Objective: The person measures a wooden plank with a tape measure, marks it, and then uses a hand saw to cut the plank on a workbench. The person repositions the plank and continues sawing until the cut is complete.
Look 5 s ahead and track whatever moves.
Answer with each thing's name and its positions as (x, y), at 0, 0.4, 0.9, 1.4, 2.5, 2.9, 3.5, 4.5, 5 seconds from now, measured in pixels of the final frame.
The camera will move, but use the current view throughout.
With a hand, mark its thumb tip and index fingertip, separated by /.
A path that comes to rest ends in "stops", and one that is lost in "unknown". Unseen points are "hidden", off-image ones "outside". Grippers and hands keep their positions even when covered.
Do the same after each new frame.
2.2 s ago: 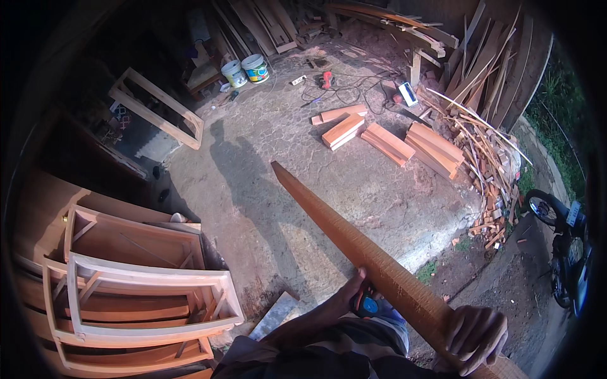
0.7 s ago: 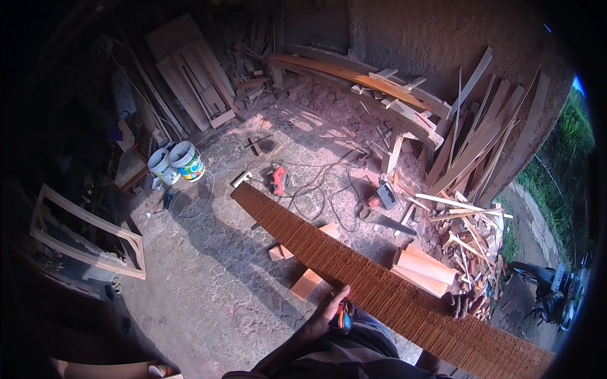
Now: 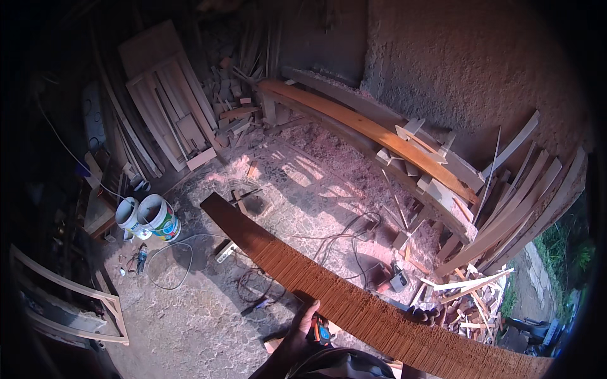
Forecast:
long rough-sawn wooden plank: (360, 313) (339, 238) (343, 166) (347, 139) (339, 154) (333, 138) (307, 118) stops
blue and orange tape measure: (321, 331) (297, 228) (315, 142) (321, 112) (296, 118) (303, 110) (314, 98) (293, 86) (288, 86)
left hand: (316, 303)/(323, 304) (300, 197)/(304, 204) (317, 124)/(318, 131) (324, 99)/(323, 106) (308, 110)/(306, 117) (314, 104)/(310, 111) (314, 98)/(312, 103) (265, 84)/(264, 87) (273, 94)/(271, 90)
right hand: (433, 294)/(422, 285) (400, 210)/(388, 200) (392, 168)/(384, 161) (386, 142)/(378, 139) (365, 138)/(355, 135) (342, 106)/(335, 117) (309, 95)/(317, 95) (290, 86)/(291, 87) (285, 86)/(288, 87)

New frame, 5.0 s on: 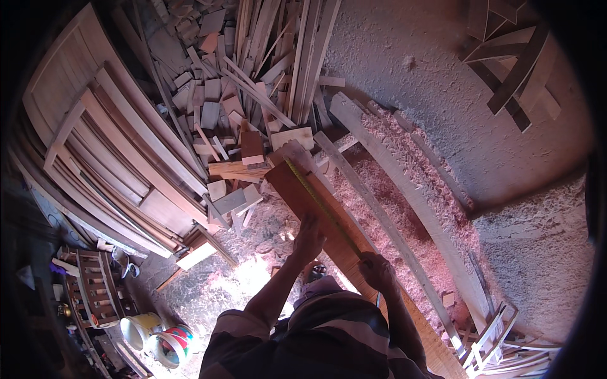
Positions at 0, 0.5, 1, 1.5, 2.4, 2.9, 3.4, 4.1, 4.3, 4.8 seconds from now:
blue and orange tape measure: (367, 263) (375, 265) (383, 279) (384, 278) (408, 310) (413, 316) (412, 315) (409, 309) (408, 309) (422, 324)
left hand: (323, 238)/(317, 216) (321, 237)/(314, 216) (320, 236)/(320, 215) (319, 235)/(315, 209) (309, 223)/(309, 208) (309, 221)/(309, 208) (349, 278)/(355, 262) (362, 292)/(376, 275) stops
right hand: (361, 264)/(364, 257) (368, 268)/(371, 262) (376, 284)/(380, 271) (374, 284)/(380, 271) (401, 314)/(404, 303) (405, 320)/(409, 311) (404, 317)/(408, 309) (400, 312)/(404, 304) (400, 312)/(403, 303) (415, 325)/(418, 317)

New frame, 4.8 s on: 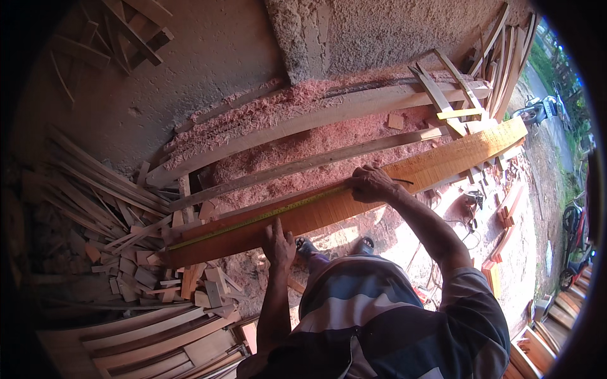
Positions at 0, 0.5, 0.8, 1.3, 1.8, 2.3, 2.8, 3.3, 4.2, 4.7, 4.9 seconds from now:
blue and orange tape measure: (358, 182) (408, 164) (407, 164) (406, 165) (404, 165) (405, 165) (401, 164) (385, 192) (354, 203) (360, 210) (350, 207)
left hand: (289, 234)/(276, 218) (287, 233)/(274, 219) (286, 233)/(273, 219) (285, 233)/(272, 219) (301, 228)/(289, 213) (370, 208)/(365, 184) (371, 204)/(366, 183) (370, 197)/(369, 184) stops
right hand: (356, 191)/(348, 185) (407, 172)/(399, 164) (405, 171)/(397, 165) (405, 172)/(397, 165) (404, 172)/(397, 166) (403, 172)/(395, 166) (399, 173)/(391, 166) (381, 198)/(383, 198) (357, 211)/(354, 206) (356, 220)/(349, 204) (348, 214)/(340, 194)

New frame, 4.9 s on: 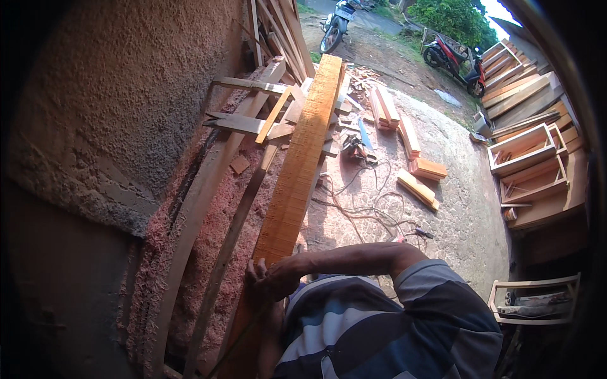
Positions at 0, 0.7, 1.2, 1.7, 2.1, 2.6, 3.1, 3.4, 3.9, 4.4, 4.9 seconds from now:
long rough-sawn wooden plank: (270, 256) (270, 256) (270, 258) (273, 244) (275, 209) (282, 206) (288, 198) (294, 183) (309, 148) (319, 127) (321, 119)
blue and orange tape measure: (270, 292) (306, 257) (302, 252) (300, 247) (296, 209) (306, 207) (297, 204) (306, 180) (314, 156) (340, 154) (388, 197)
left hand: (276, 270)/(263, 261) (268, 264)/(261, 257) (261, 254)/(255, 257) (261, 249)/(252, 258) (277, 225)/(260, 229) (286, 226)/(270, 229) (282, 225)/(267, 227) (291, 200)/(277, 205) (298, 172)/(285, 176) (303, 147)/(292, 150) (299, 149)/(286, 151)
right hand: (274, 298)/(254, 292) (305, 250)/(301, 243) (301, 246)/(295, 248) (290, 242)/(295, 252) (295, 192)/(290, 204) (301, 194)/(296, 203) (290, 194)/(291, 204) (301, 174)/(300, 182) (308, 150)/(311, 157) (343, 147)/(332, 154) (389, 186)/(387, 189)

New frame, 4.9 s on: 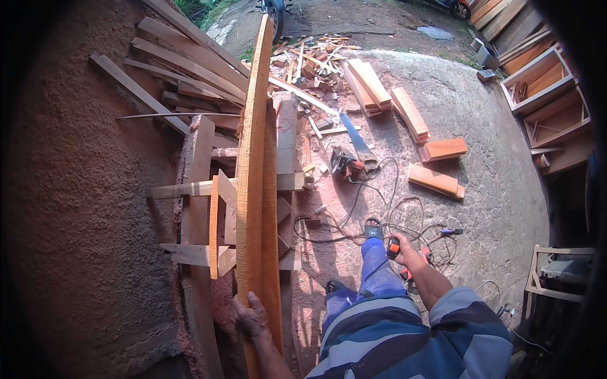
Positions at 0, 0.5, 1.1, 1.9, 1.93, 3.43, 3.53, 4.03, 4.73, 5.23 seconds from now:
long rough-sawn wooden plank: (252, 265) (177, 144) hidden hidden hidden (261, 311) (259, 314) (259, 307) (253, 306) (253, 302)
blue and orange tape measure: (393, 248) hidden hidden (391, 200) stops
hand saw: (358, 143) (358, 143) (361, 146) (367, 132) (367, 128) (278, 298) (265, 322) (285, 347) stops
left hand: (251, 293)/(240, 295) (239, 313)/(229, 317) unknown
right hand: (393, 233)/(391, 238) (380, 204)/(387, 197) (372, 181)/(369, 177) (375, 152)/(372, 151) (376, 151)/(374, 149) (366, 313)/(360, 299) (352, 327)/(342, 316) (349, 340)/(335, 334) (336, 339)/(321, 335) (343, 336)/(330, 332)

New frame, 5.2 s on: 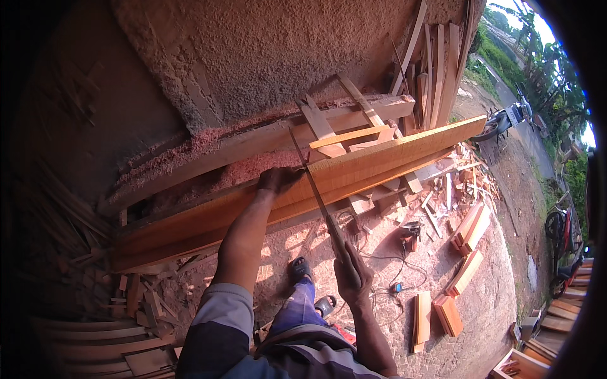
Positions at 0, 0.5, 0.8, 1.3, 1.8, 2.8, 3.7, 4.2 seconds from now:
hand saw: (322, 207) (318, 195) (317, 189) (328, 221) (326, 216) (320, 206) (305, 164) (303, 158)
left hand: (303, 171)/(290, 178) (303, 178)/(294, 174) (294, 196)/(281, 172) (292, 193)/(286, 172) (294, 194)/(283, 173) (295, 196)/(285, 175) (296, 198)/(286, 178) (298, 200)/(287, 185)
right hand: (338, 266)/(345, 248) (334, 250)/(340, 231) (330, 239)/(337, 221) (348, 295)/(356, 278) (342, 285)/(353, 265) (336, 274)/(348, 254) (317, 216)/(326, 195) (314, 210)/(321, 190)

